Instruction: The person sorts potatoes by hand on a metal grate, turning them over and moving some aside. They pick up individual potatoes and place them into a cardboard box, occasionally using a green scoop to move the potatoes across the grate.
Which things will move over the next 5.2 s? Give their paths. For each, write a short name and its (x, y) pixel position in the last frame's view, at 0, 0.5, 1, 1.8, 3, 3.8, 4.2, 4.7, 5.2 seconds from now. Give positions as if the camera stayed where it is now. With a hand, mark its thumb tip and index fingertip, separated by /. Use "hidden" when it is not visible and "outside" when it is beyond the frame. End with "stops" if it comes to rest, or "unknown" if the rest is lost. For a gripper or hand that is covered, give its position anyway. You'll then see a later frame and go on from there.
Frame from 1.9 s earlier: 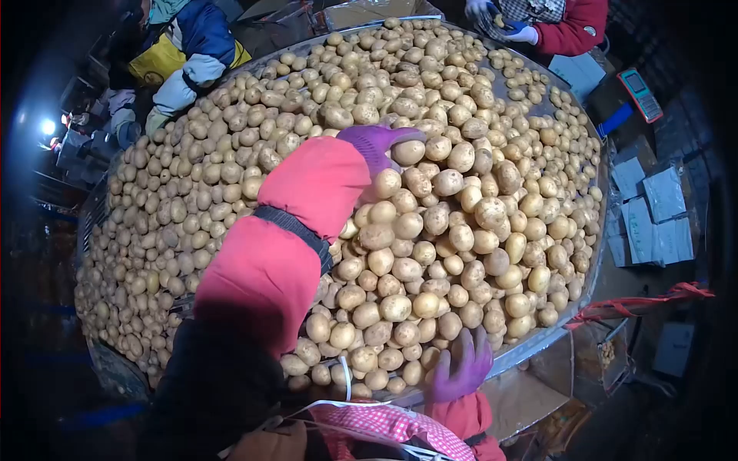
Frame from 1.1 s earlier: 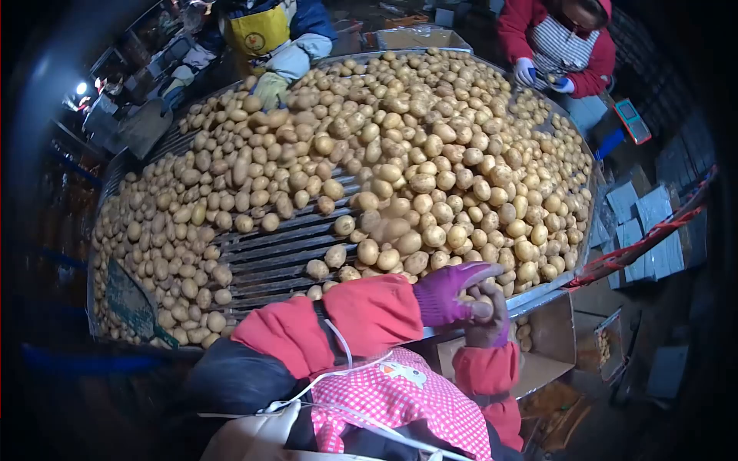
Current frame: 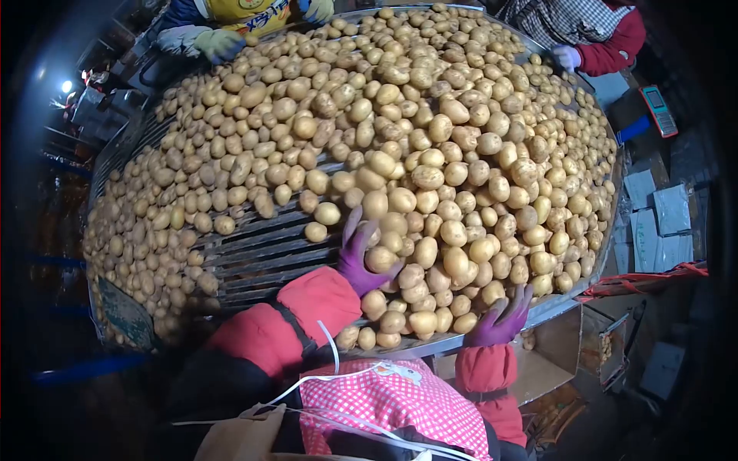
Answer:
left hand: (403, 259)/(376, 216) (450, 141)/(441, 114) (340, 283)/(324, 223) (402, 300)/(418, 277) (471, 143)/(464, 112) (387, 338)/(405, 325) (393, 207)/(396, 192) (405, 260)/(412, 249) (401, 295)/(419, 284)
right hand: (502, 300)/(522, 284) (503, 299)/(524, 283) (501, 303)/(523, 288) (449, 298)/(467, 265) (425, 263)/(428, 239) (429, 337)/(424, 307) (444, 323)/(452, 292) (423, 291)/(431, 264) (459, 304)/(468, 289)

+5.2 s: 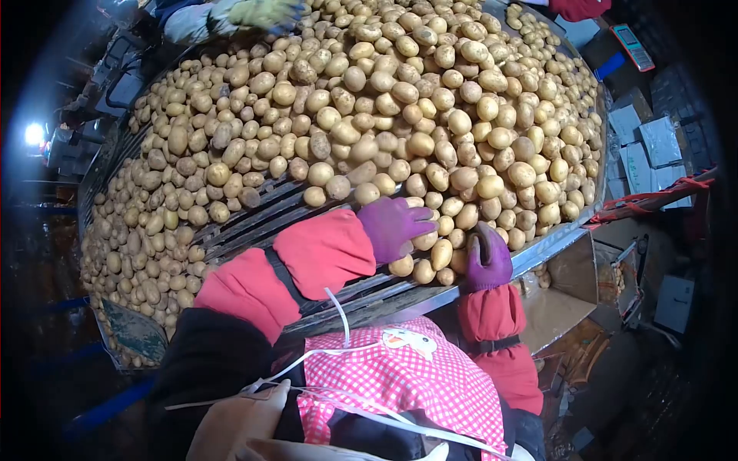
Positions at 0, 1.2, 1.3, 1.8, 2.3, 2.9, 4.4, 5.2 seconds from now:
handful of small potatoes: hidden hidden hidden (470, 290) (607, 296) hidden hidden hidden
left hand: (416, 241)/(432, 225) (394, 249)/(408, 233) (391, 245)/(407, 226) (462, 279)/(469, 249) (366, 244)/(359, 215) (419, 287)/(417, 234) (216, 334)/(184, 329) (170, 261)/(149, 250)
right hand: (475, 241)/(481, 224) (475, 250)/(477, 230) (483, 251)/(482, 232) (502, 266)/(471, 243) (632, 310)/(625, 292) (496, 251)/(517, 223) (487, 240)/(505, 214) (478, 240)/(493, 212)

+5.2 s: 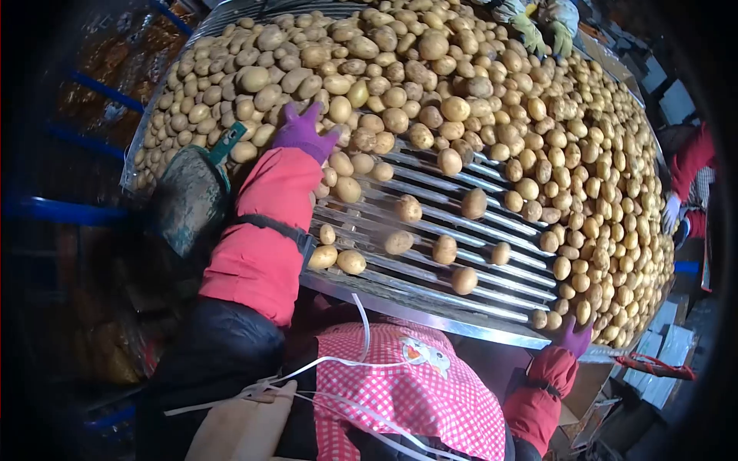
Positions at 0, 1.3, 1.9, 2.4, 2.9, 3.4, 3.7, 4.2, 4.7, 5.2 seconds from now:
handful of small potatoes: hidden hidden hidden (465, 300) (473, 295) (472, 292) (472, 294) (475, 288) (472, 277) (472, 272)
left hand: (338, 131)/(318, 101) (455, 264)/(458, 241) (472, 274)/(484, 238) (400, 168)/(393, 148) (422, 175)/(425, 145) (430, 216)/(434, 186) (462, 194)/(470, 179) (486, 213)/(492, 198) (390, 103)/(376, 83) (471, 224)/(491, 198)
right hand: (573, 318)/(593, 307) (573, 318)/(592, 310) (580, 324)/(603, 320) (477, 284)/(466, 269) (499, 270)/(481, 255) (496, 266)/(477, 255) (496, 268)/(477, 264) (499, 271)/(474, 238) (488, 246)/(468, 242) (496, 248)/(473, 241)

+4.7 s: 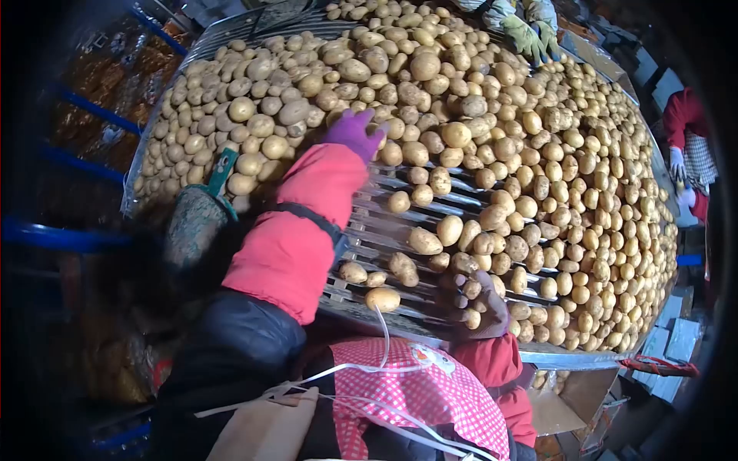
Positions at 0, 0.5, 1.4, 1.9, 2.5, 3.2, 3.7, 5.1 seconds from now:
green plastic scoop: (197, 225) (197, 225) (197, 225) (197, 225) (197, 225) (194, 237) (216, 236) (216, 236)
handful of small potatoes: (472, 304) (472, 298) (473, 297) (477, 303) (467, 305) (471, 301) (472, 300) (507, 460)
left hand: (384, 129)/(369, 108) (470, 250)/(488, 223) (303, 158)/(300, 145) (390, 199)/(376, 183) (282, 242)/(261, 219) (298, 234)/(278, 212) (351, 255)/(335, 220) (563, 377)/(564, 367)
right hand: (486, 273)/(467, 270) (494, 274)/(472, 268) (492, 283)/(476, 265) (504, 283)/(479, 272) (490, 290)/(466, 267) (497, 282)/(472, 262) (499, 282)/(476, 261) outside/(522, 454)

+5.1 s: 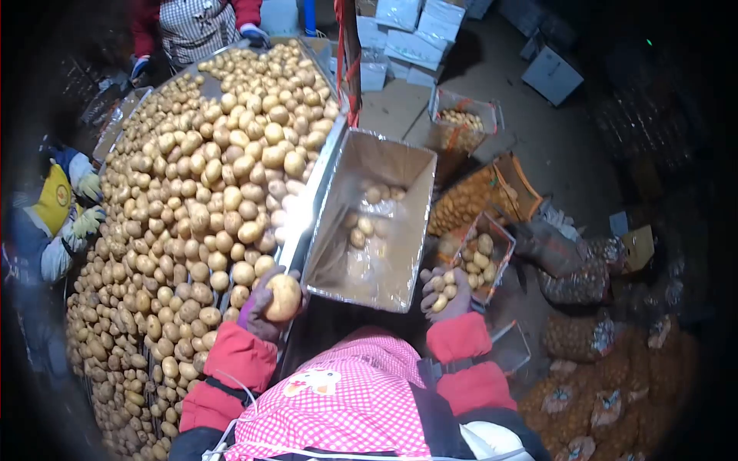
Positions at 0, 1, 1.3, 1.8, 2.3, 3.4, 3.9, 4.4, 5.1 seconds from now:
large round yellow potato: (281, 297) (475, 256) hidden hidden hidden hidden hidden hidden hidden
blemished brown potato: hidden hidden hidden hidden hidden (229, 345) (357, 271) hidden hidden
left hand: (264, 292)/(281, 267) (284, 254)/(298, 243) (244, 317)/(249, 291) (220, 451)/(186, 444) (217, 412)/(192, 392) (162, 345)/(179, 339) (233, 283)/(248, 277) (177, 327)/(185, 313) (148, 399)/(148, 387)
right hand: (458, 268)/(440, 271) (495, 239)/(468, 237) (486, 252)/(482, 249) (220, 352)/(208, 338) (213, 365)/(190, 359) (215, 331)/(203, 324) (369, 243)/(344, 248) (478, 227)/(472, 223) (246, 270)/(239, 243)

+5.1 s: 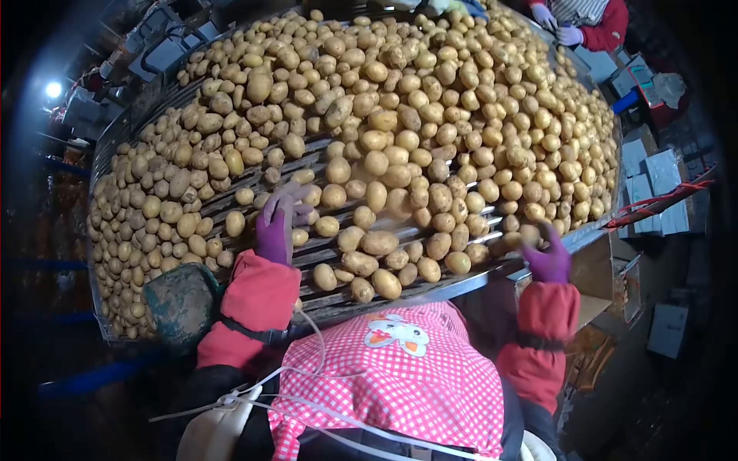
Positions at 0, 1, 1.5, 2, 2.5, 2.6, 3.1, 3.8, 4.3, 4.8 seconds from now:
small tan potato: hidden hidden hidden (490, 271) (506, 314) (507, 326) (554, 340) hidden hidden hidden
smooth oval yellow potato: hidden hidden hidden hidden (417, 246) (433, 242) (579, 305) hidden hidden hidden
oblong blemished potato: hidden hidden hidden hidden hidden hidden hidden hidden (450, 245) (515, 267)
pale oblong potato: hidden hidden hidden hidden hidden hidden hidden (285, 300) (303, 286) (324, 270)
left hand: (286, 195)/(297, 183) (380, 265)/(390, 238) (405, 236)/(412, 210) (351, 294)/(366, 271) (417, 229)/(433, 218) (445, 247)/(456, 214) (566, 267)/(554, 261) (286, 258)/(274, 232) (321, 284)/(316, 245) (321, 272)/(317, 243)
right hand: (524, 238)/(538, 218) (506, 228)/(484, 194) (558, 272)/(531, 254) (500, 246)/(487, 251) (520, 292)/(510, 286) (522, 306)/(514, 295) (563, 353)/(564, 340) (365, 272)/(365, 246) (478, 223)/(439, 214) (526, 249)/(506, 248)

